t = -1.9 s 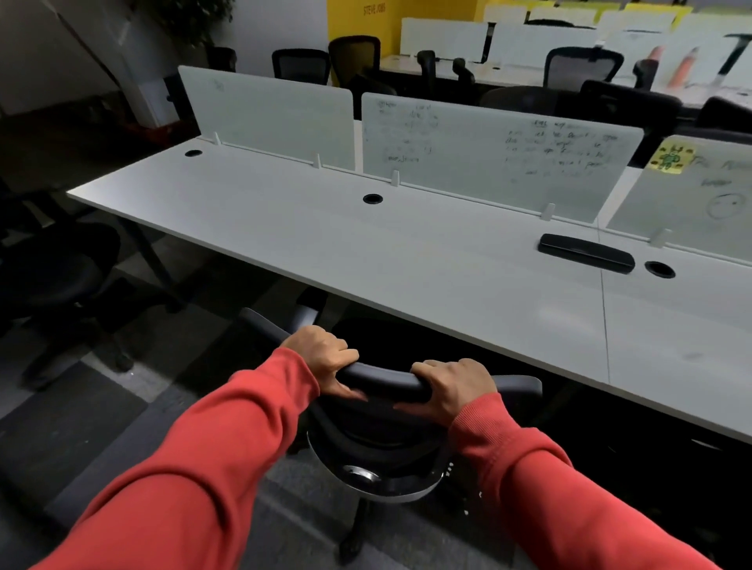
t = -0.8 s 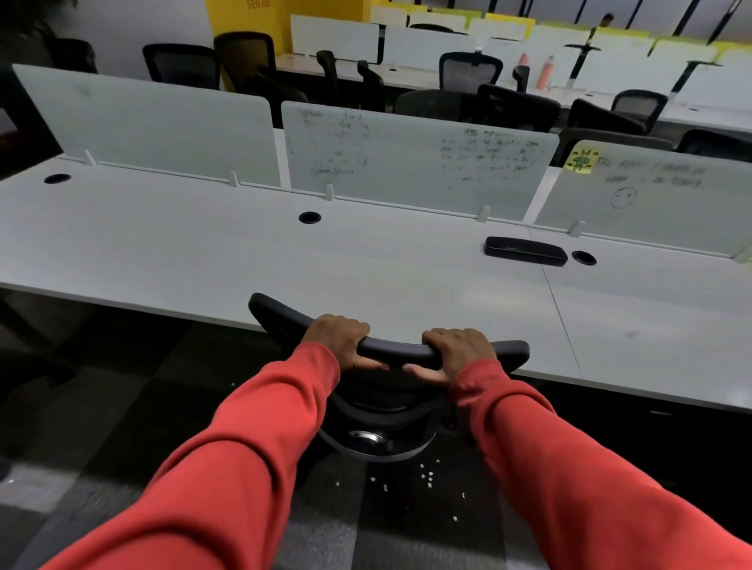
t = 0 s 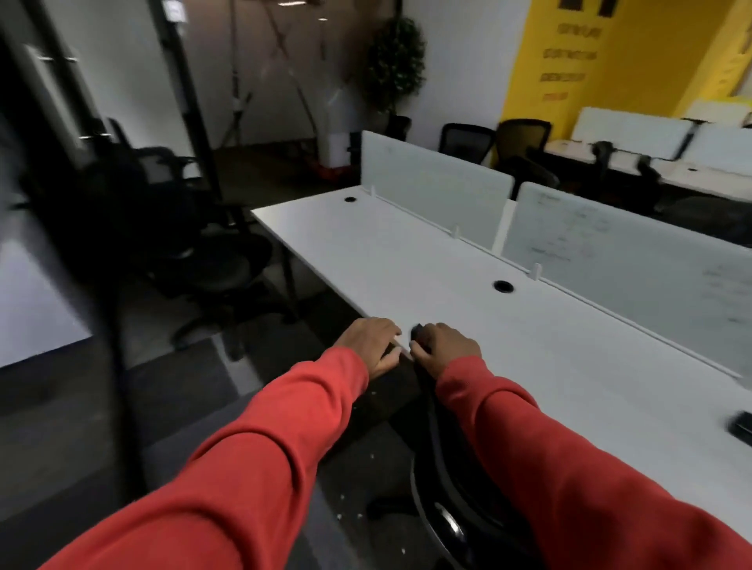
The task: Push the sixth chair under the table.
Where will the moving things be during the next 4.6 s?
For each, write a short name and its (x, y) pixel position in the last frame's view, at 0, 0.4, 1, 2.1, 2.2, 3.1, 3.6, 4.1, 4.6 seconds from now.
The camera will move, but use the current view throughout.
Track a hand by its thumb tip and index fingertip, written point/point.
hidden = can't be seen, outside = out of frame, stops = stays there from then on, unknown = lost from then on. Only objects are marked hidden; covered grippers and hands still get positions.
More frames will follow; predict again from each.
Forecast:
left hand: (398, 350)/(393, 338) (220, 350)/(206, 339) (109, 343)/(94, 332) (105, 236)/(95, 231) (100, 231)/(91, 225) (112, 192)/(106, 189) (105, 186)/(101, 181) (75, 176)/(77, 168) (79, 185)/(87, 177)
right hand: (410, 341)/(420, 340) (236, 331)/(247, 318) (120, 326)/(137, 309) (114, 231)/(125, 223) (109, 225)/(119, 217) (114, 189)/(122, 186) (113, 184)/(120, 182) (92, 178)/(100, 174) (96, 176)/(104, 174)

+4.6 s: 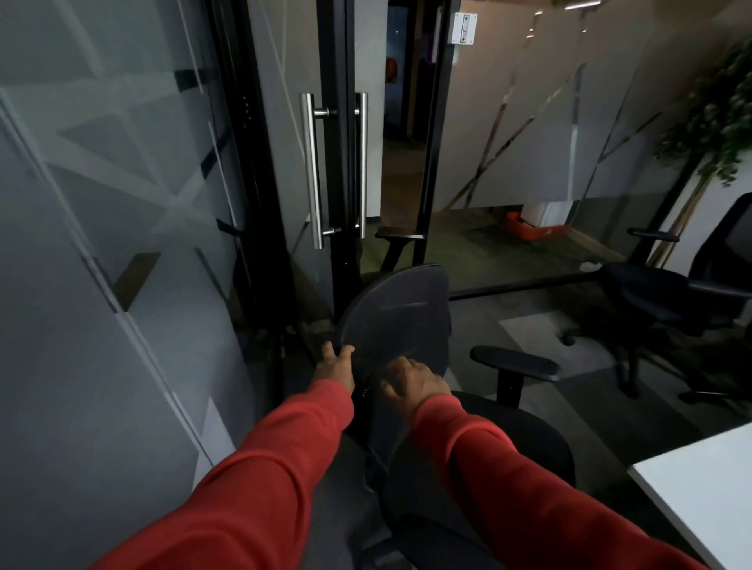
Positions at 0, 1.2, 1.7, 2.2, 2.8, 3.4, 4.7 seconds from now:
black mesh office chair: (425, 388) (430, 477) (462, 508) (482, 548) outside outside outside
left hand: (337, 374)/(349, 347) (377, 522)/(391, 461) outside/(420, 516) outside outside outside unknown
right hand: (383, 383)/(391, 369) (425, 568)/(419, 526) outside outside outside unknown

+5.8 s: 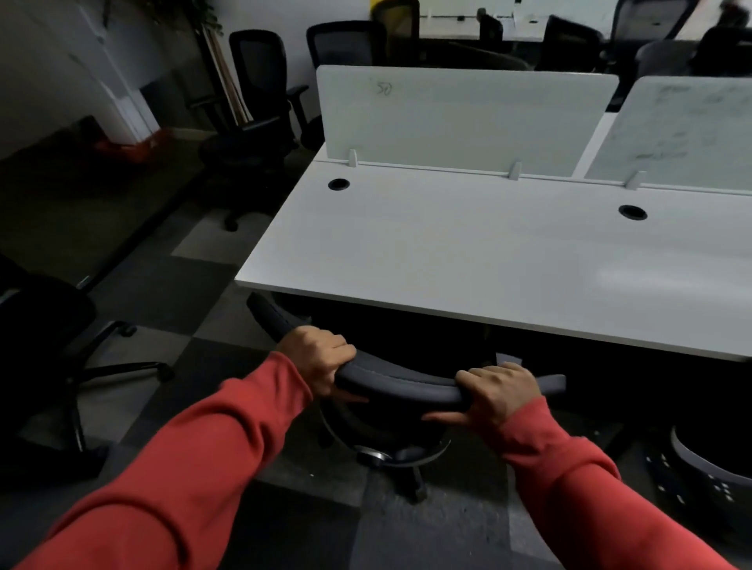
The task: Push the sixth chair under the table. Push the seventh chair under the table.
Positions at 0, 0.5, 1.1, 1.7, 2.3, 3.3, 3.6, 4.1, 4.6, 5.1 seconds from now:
black mesh office chair: (390, 394) (413, 374) (412, 386) (452, 419) hidden hidden hidden hidden hidden hidden
left hand: (369, 391)/(343, 356) (407, 373)/(368, 345) (438, 336)/(423, 332) (692, 365)/(691, 340) outside outside outside outside outside unknown
right hand: (424, 412)/(472, 398) (453, 379)/(494, 367) (447, 350)/(456, 328) (692, 370)/(730, 361) outside outside outside outside unknown

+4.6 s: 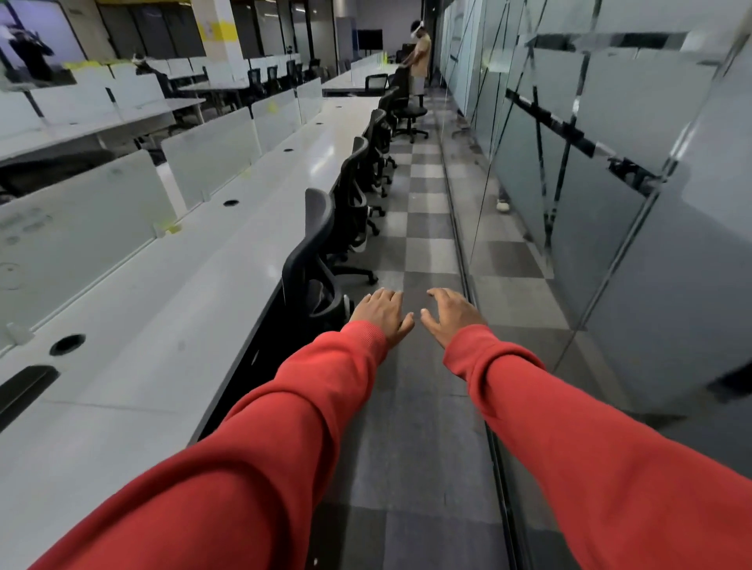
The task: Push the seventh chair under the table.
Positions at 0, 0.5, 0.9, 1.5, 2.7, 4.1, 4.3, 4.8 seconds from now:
left hand: (410, 316)/(396, 299) (414, 233)/(402, 230) (424, 204)/(415, 199) (418, 171)/(411, 169) (413, 134)/(408, 135) (404, 110)/(402, 112) stops
right hand: (423, 311)/(432, 292) (419, 228)/(424, 222) (429, 201)/(434, 198) (422, 173)/(428, 169) (414, 133)/(417, 131) (406, 109)/(408, 108) stops

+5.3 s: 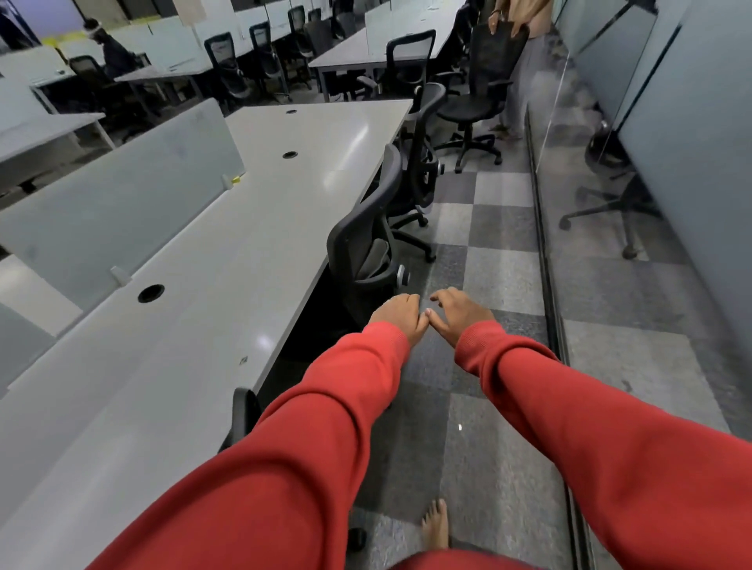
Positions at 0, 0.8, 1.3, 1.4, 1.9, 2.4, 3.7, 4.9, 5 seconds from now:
left hand: (424, 307)/(414, 304) (447, 192)/(440, 196) (462, 146)/(456, 148) (461, 140)/(455, 144) (453, 111)/(448, 114) (427, 91)/(421, 94) (402, 65)/(391, 67) (374, 66)/(367, 71) (372, 66)/(366, 71)
right hand: (429, 305)/(434, 295) (449, 189)/(452, 187) (465, 144)/(467, 145) (464, 138)/(465, 139) (454, 111)/(454, 111) (428, 91)/(426, 90) (400, 66)/(394, 66) (371, 68)/(363, 69) (370, 67)/(361, 68)

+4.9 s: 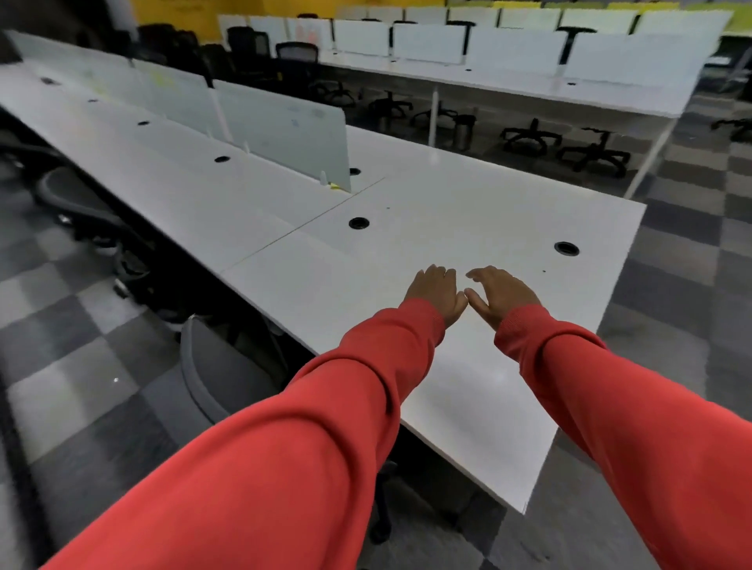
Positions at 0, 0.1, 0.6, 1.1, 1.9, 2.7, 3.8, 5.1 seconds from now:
left hand: (460, 292)/(447, 279) (456, 285)/(439, 273) (434, 251)/(412, 244) (477, 229)/(455, 225) (525, 168)/(506, 162) (588, 111)/(571, 105) (602, 60)/(578, 62) (477, 34)/(467, 26)
right hand: (469, 291)/(472, 276) (463, 285)/(466, 269) (441, 248)/(440, 217) (476, 228)/(464, 209) (528, 169)/(514, 160) (591, 109)/(581, 98) (598, 64)/(592, 54) (477, 34)/(473, 27)

